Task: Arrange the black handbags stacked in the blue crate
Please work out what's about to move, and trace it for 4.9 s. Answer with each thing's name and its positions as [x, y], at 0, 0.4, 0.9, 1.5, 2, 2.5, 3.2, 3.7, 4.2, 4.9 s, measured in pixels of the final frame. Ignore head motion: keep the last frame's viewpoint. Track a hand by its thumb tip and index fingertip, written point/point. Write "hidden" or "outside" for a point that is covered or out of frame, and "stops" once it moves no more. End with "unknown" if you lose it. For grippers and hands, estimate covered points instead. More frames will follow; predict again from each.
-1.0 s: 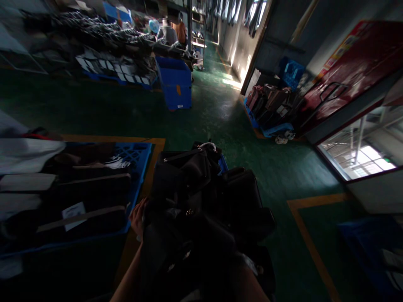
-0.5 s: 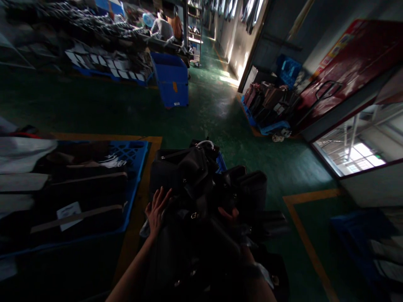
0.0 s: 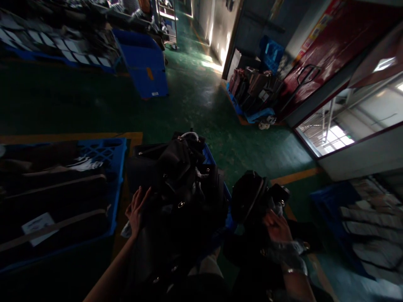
bunch of black handbags with wrapped handles: [263, 228] [279, 256] [283, 281] [257, 272] [254, 261] [255, 247] [256, 238] [263, 244] [261, 252] [259, 268]
boxy black handbag: [144, 174] [144, 174] [144, 174] [144, 174] [144, 174] [154, 182] [178, 168] [154, 184] stops
left hand: [152, 200]/[149, 189] [171, 213]/[175, 202] [183, 216]/[182, 205] [128, 247]/[115, 224] [102, 211]/[105, 198] [117, 189]/[122, 189] [166, 168]/[157, 168] [120, 198]/[126, 191] [141, 237]/[129, 209] [98, 281]/[70, 262]
right hand: [270, 214]/[269, 215] [275, 237]/[272, 236] [243, 281]/[248, 265] [209, 292]/[220, 263] [214, 284]/[224, 263] [217, 260]/[225, 245] [219, 250]/[226, 236] [224, 251]/[230, 239] [222, 255]/[229, 242] [218, 270]/[227, 254]

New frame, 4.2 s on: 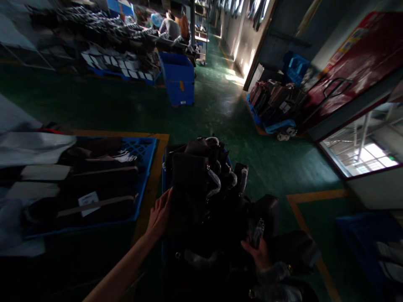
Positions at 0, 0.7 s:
bunch of black handbags with wrapped handles: [279, 246] [277, 255]
left hand: [181, 212]/[174, 189] [153, 237]/[138, 218]
right hand: [243, 240]/[248, 233] [241, 250]/[247, 242]

